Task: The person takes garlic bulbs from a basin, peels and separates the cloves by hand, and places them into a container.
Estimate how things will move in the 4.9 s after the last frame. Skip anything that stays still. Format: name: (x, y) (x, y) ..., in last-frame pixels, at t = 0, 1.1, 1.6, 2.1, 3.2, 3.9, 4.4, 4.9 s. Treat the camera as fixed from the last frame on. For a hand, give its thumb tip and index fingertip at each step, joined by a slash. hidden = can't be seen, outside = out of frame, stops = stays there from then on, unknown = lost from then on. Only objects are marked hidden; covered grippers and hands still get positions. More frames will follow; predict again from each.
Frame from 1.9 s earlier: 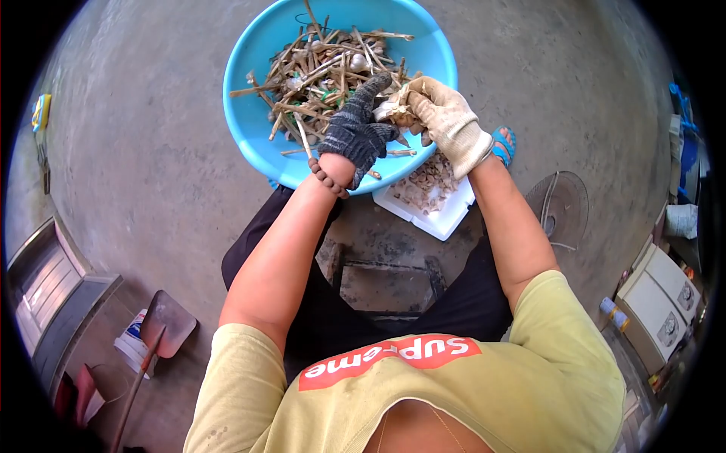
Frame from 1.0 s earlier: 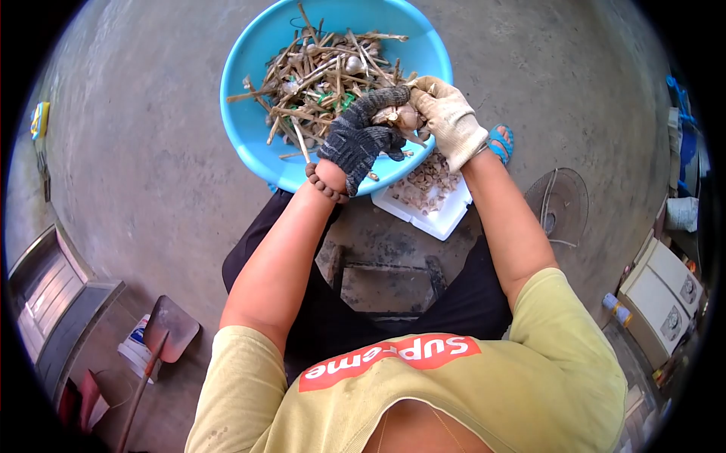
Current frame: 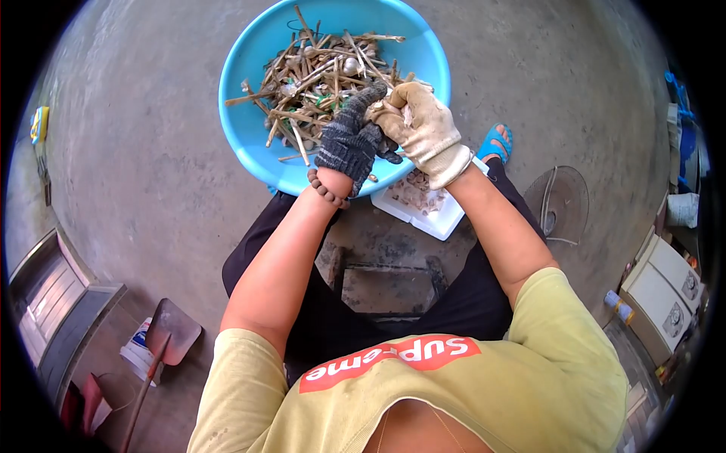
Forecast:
garlic bulb without stalk: (383, 111) (375, 109) (375, 107) (386, 116) (373, 101) (381, 110) (384, 116) (383, 109)
left hand: (375, 127)/(378, 95) (392, 122)/(378, 96) (380, 127)/(385, 114) (382, 136)/(382, 116) (370, 116)/(371, 99) (369, 129)/(384, 109) (386, 136)/(387, 114) (376, 128)/(378, 108)
right hand: (381, 111)/(394, 106) (381, 115)/(392, 108) (386, 101)/(388, 104) (389, 124)/(384, 104) (388, 95)/(384, 93) (381, 108)/(385, 102) (381, 110)/(387, 104) (402, 88)/(391, 91)

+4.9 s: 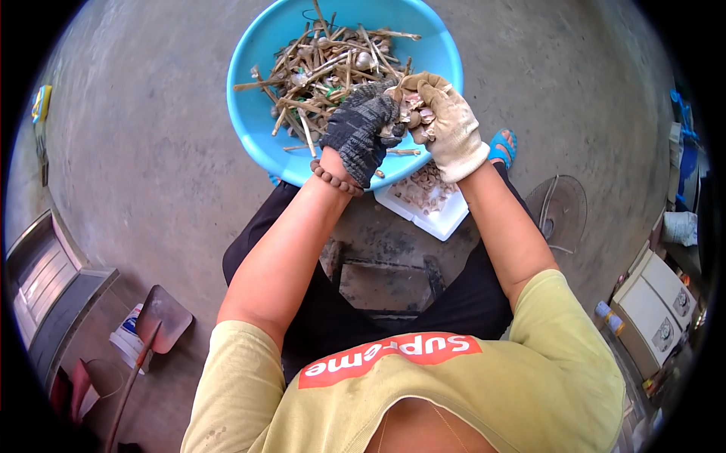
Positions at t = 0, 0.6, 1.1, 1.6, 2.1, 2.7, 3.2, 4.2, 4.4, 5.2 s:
garlic bulb without stalk: (402, 104) (394, 100) (395, 113) (403, 119) (394, 108) (398, 103) (413, 124) (407, 133) (404, 122) (405, 127)
left hand: (392, 123)/(397, 103) (403, 113)/(394, 108) (410, 133)/(402, 115) (401, 127)/(399, 106) (406, 108)/(403, 94) (400, 127)/(396, 106) (401, 147)/(412, 125) (417, 148)/(418, 132) (384, 87)/(405, 96) (408, 145)/(412, 128)
right hand: (424, 85)/(411, 87) (400, 99)/(394, 97) (405, 112)/(403, 114) (444, 189)/(445, 175) (422, 114)/(425, 92) (416, 105)/(418, 80) (398, 136)/(408, 108) (397, 141)/(406, 126) (393, 135)/(408, 108) (388, 135)/(402, 121)

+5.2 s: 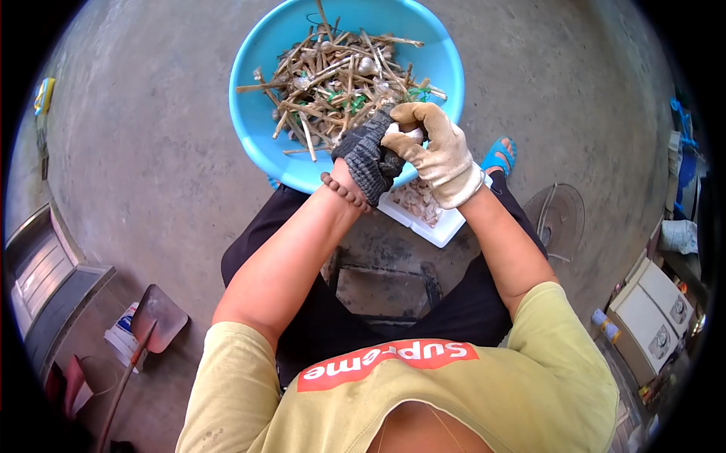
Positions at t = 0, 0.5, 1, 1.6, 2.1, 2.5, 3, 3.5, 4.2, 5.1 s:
small garlic bulb with thin stalk: hidden hidden hidden hidden hidden hidden hidden (413, 162) (414, 134) (408, 130)
left hand: (409, 152)/(412, 135) (401, 161)/(407, 133) (397, 158)/(395, 142) (383, 146)/(372, 109) (314, 97)/(296, 84) (300, 95)/(278, 85) (303, 90)/(291, 83) (426, 175)/(413, 154) (411, 113)/(418, 114) (402, 115)/(408, 106)
right hand: (390, 142)/(403, 128) (389, 151)/(400, 131) (399, 140)/(401, 126) (433, 196)/(432, 182) (404, 144)/(403, 117) (354, 149)/(346, 109) (387, 103)/(386, 106) (506, 82)/(488, 81) (417, 151)/(425, 121) (405, 143)/(414, 123)

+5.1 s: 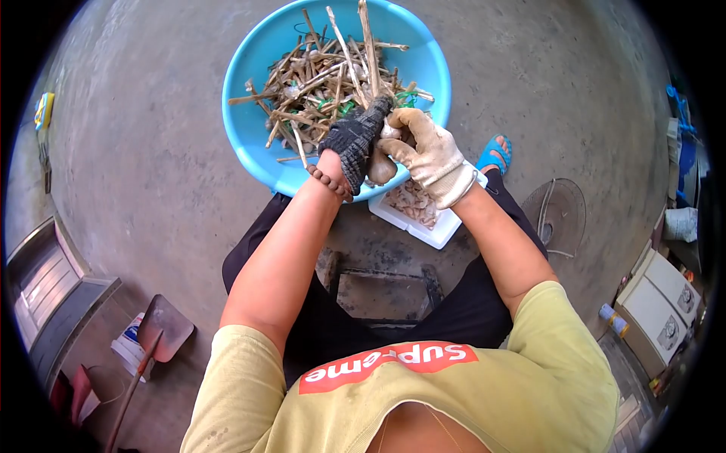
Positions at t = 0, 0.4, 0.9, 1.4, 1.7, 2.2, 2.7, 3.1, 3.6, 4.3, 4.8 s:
small garlic bulb with thin stalk: (390, 133) (401, 139) (405, 142) (393, 128) (396, 132) (394, 125) (401, 131) (397, 134) (404, 130) (391, 121) (392, 119)
brown garlic bulb with thick stalk: (381, 169) (378, 180) (382, 184) (379, 172) (377, 174) (382, 168) (378, 174) (378, 175) (385, 175) (378, 169) (382, 166)
left hand: (384, 118)/(391, 109) (401, 125)/(400, 131) (403, 131)/(407, 131) (391, 155)/(393, 123) (395, 148)/(397, 127) (392, 150)/(394, 119) (386, 160)/(400, 127) (398, 122)/(394, 127) (396, 127)/(400, 127) (384, 135)/(392, 122) (389, 123)/(389, 123)
right hand: (386, 145)/(395, 125) (392, 138)/(401, 127) (399, 143)/(407, 135) (399, 124)/(396, 119) (395, 133)/(396, 124) (401, 123)/(398, 112) (397, 136)/(396, 125) (396, 135)/(398, 129) (403, 128)/(402, 122) (396, 129)/(395, 109) (397, 121)/(390, 112)

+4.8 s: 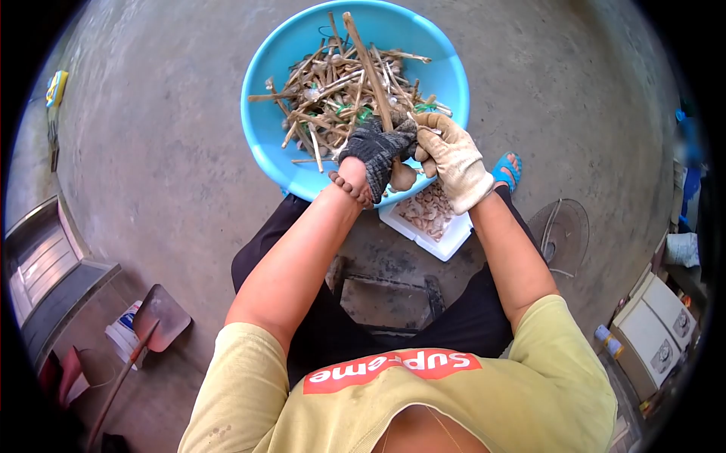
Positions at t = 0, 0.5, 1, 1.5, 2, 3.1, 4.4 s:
brown garlic bulb with thick stalk: (402, 177) (394, 184) (394, 190) (386, 180) (379, 153) (412, 149) (409, 154)
left hand: (412, 135)/(411, 135) (413, 139)/(409, 145) (411, 168)/(407, 157) (393, 153)/(389, 142) (351, 98)/(360, 102) (410, 146)/(414, 133) (394, 147)/(403, 127)
right hand: (420, 134)/(413, 125) (421, 140)/(415, 130) (418, 138)/(417, 132) (423, 146)/(422, 140) (442, 208)/(438, 203) (404, 161)/(412, 143) (407, 137)/(399, 135)

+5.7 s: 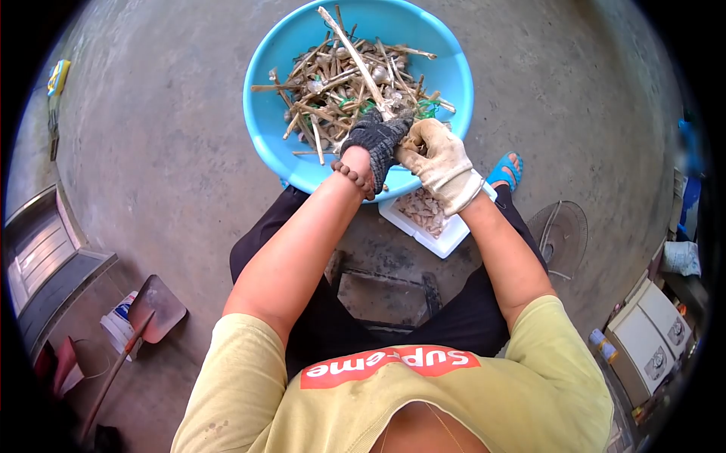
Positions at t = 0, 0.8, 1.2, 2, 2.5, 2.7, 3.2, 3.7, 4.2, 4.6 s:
brown garlic bulb with thick stalk: (411, 145) (412, 144) (417, 138) (414, 140) (409, 140) (407, 135) (413, 124) (413, 133) stops
left hand: (391, 140)/(405, 122) (404, 151)/(411, 133) (418, 137)/(418, 123) (418, 125)/(411, 122) (411, 137)/(401, 121) (406, 125)/(404, 124) (413, 121)/(415, 119) (425, 135)/(410, 111) (415, 157)/(418, 138) (409, 150)/(411, 136)
right hand: (401, 154)/(414, 145) (404, 151)/(415, 139) (410, 144)/(419, 134) (409, 143)/(411, 134) (409, 137)/(410, 136) (407, 139)/(411, 126) (437, 114)/(432, 115) (414, 135)/(418, 120) (418, 145)/(422, 120) (417, 149)/(420, 128)

